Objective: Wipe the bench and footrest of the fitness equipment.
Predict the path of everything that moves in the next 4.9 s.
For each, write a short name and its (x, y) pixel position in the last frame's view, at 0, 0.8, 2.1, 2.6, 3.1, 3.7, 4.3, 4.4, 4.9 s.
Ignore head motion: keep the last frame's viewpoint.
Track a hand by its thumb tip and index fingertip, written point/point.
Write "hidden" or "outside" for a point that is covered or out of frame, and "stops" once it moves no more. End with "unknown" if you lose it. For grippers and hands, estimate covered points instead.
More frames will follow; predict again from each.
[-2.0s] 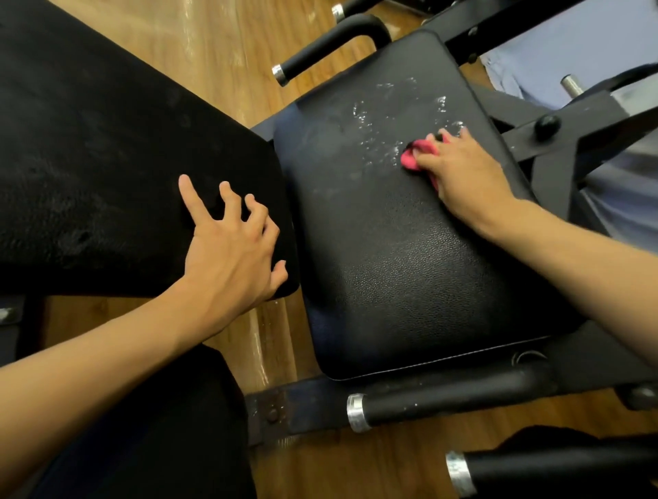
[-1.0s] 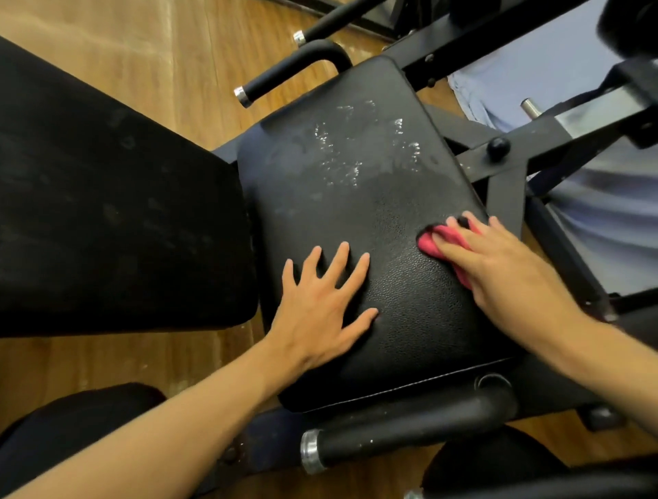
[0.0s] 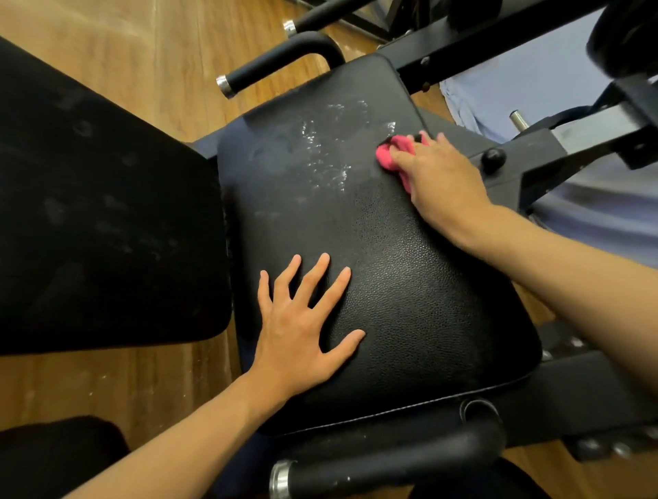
pink cleaning cloth: (396, 154) (395, 152) (381, 121) (390, 260) (350, 128) (333, 174) (336, 238) (320, 213) (304, 192)
right hand: (413, 170)/(397, 155) (414, 172)/(392, 159) (392, 135)/(382, 138) (417, 274)/(385, 252) (370, 144)/(358, 143) (356, 180)/(338, 177) (377, 256)/(336, 237) (338, 218)/(314, 207) (311, 196)/(301, 194)

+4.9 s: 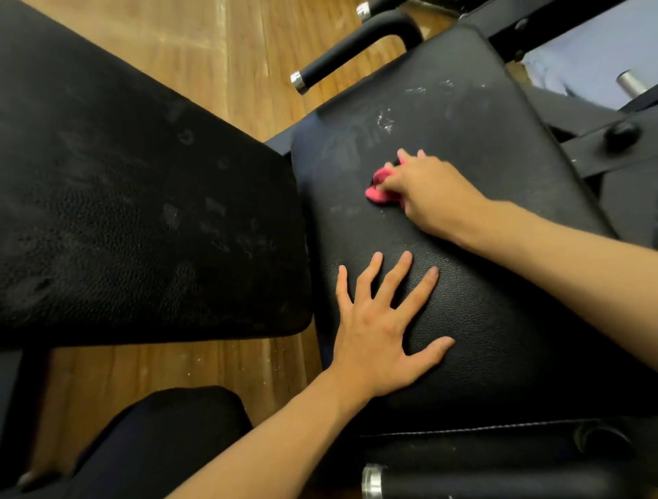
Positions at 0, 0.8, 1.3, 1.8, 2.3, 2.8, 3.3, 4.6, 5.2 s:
pink cleaning cloth: (381, 186) (401, 228) (346, 170) (345, 200) (354, 250) (313, 158) (296, 164) (298, 165) (319, 178)
left hand: (445, 335)/(430, 268) (292, 219)/(288, 162) (306, 222)/(289, 171) (308, 241)/(298, 187) (310, 241)/(299, 187) (310, 242)/(297, 187) (309, 240)/(297, 185) stops
right hand: (389, 191)/(378, 188) (420, 244)/(401, 235) (367, 188)/(351, 177) (371, 216)/(356, 210) (380, 254)/(364, 253) (329, 173)/(319, 160) (304, 171)/(300, 166) (312, 162)/(303, 164) (326, 195)/(321, 183)

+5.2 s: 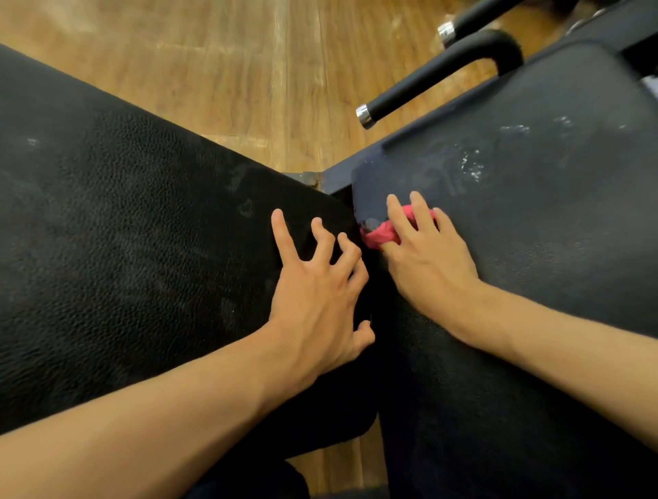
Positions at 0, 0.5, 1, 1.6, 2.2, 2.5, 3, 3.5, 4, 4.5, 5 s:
pink cleaning cloth: (387, 229) (355, 188) (362, 206) (364, 162) (389, 148) (447, 218) (433, 192) (438, 174) (448, 163) (447, 110) (488, 206)
right hand: (395, 251)/(388, 233) (376, 206)/(375, 205) (378, 224)/(372, 220) (366, 161)/(373, 160) (403, 159)/(404, 164) (480, 235)/(451, 207) (463, 198)/(445, 178) (447, 184)/(429, 161) (463, 179)/(456, 180) (440, 106)/(439, 107) (506, 228)/(490, 210)

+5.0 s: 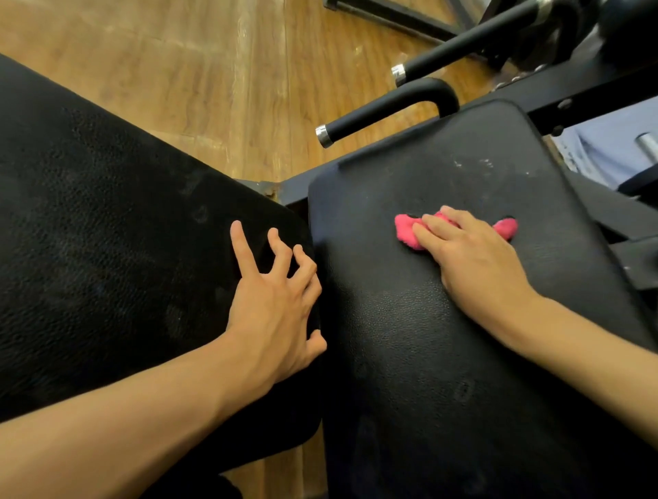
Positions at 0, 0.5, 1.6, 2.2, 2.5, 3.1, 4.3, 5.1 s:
pink cleaning cloth: (427, 228) (382, 214) (376, 315) (402, 233) (419, 195) (458, 131) (416, 167) (476, 224)
right hand: (440, 249)/(429, 233) (382, 227)/(377, 222) (391, 336)/(378, 318) (424, 245)/(409, 233) (447, 210)/(433, 210) (485, 140)/(478, 144) (439, 161)/(430, 167) (510, 242)/(493, 220)

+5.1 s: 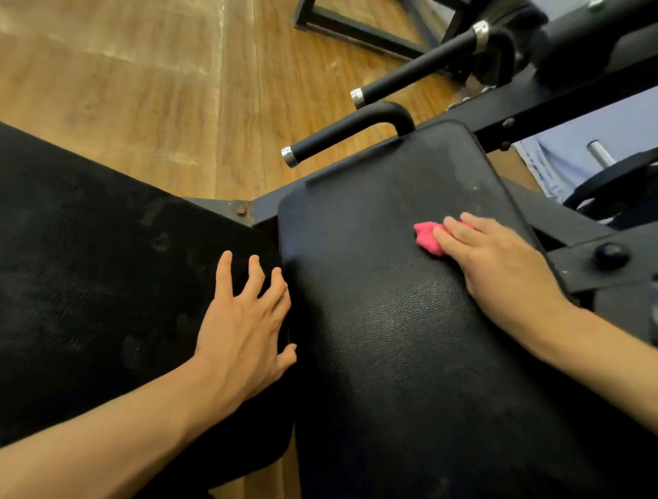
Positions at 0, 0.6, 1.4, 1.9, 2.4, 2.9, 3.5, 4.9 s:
pink cleaning cloth: (432, 237) (418, 154) (439, 139) (449, 191) (376, 222) (289, 185) (304, 244) (303, 279)
right hand: (461, 253)/(447, 232) (436, 162)/(433, 167) (456, 148)/(446, 150) (478, 203)/(465, 200) (393, 234)/(389, 230) (302, 181)/(299, 184) (319, 254)/(312, 250) (313, 283)/(312, 282)

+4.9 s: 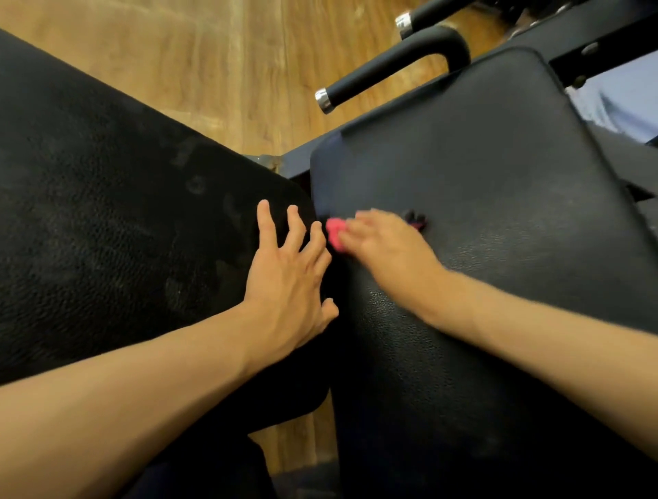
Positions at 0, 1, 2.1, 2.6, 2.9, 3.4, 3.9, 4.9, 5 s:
pink cleaning cloth: (339, 234) (452, 258) (555, 380) (462, 362) (455, 441) (362, 271) (348, 277) (483, 469) (491, 461)
left hand: (337, 292)/(327, 230) (338, 293)/(327, 232) (339, 295)/(329, 234) (339, 294)/(330, 231) (340, 293)/(328, 230) (338, 297)/(317, 242) (324, 400)/(293, 305) (326, 403)/(299, 305) (329, 405)/(300, 304)
right hand: (350, 238)/(348, 238) (483, 275)/(457, 264) (611, 399)/(547, 365) (492, 380)/(467, 372) (474, 450)/(449, 424) (388, 293)/(374, 292) (365, 283)/(357, 287) outside (512, 496)/outside

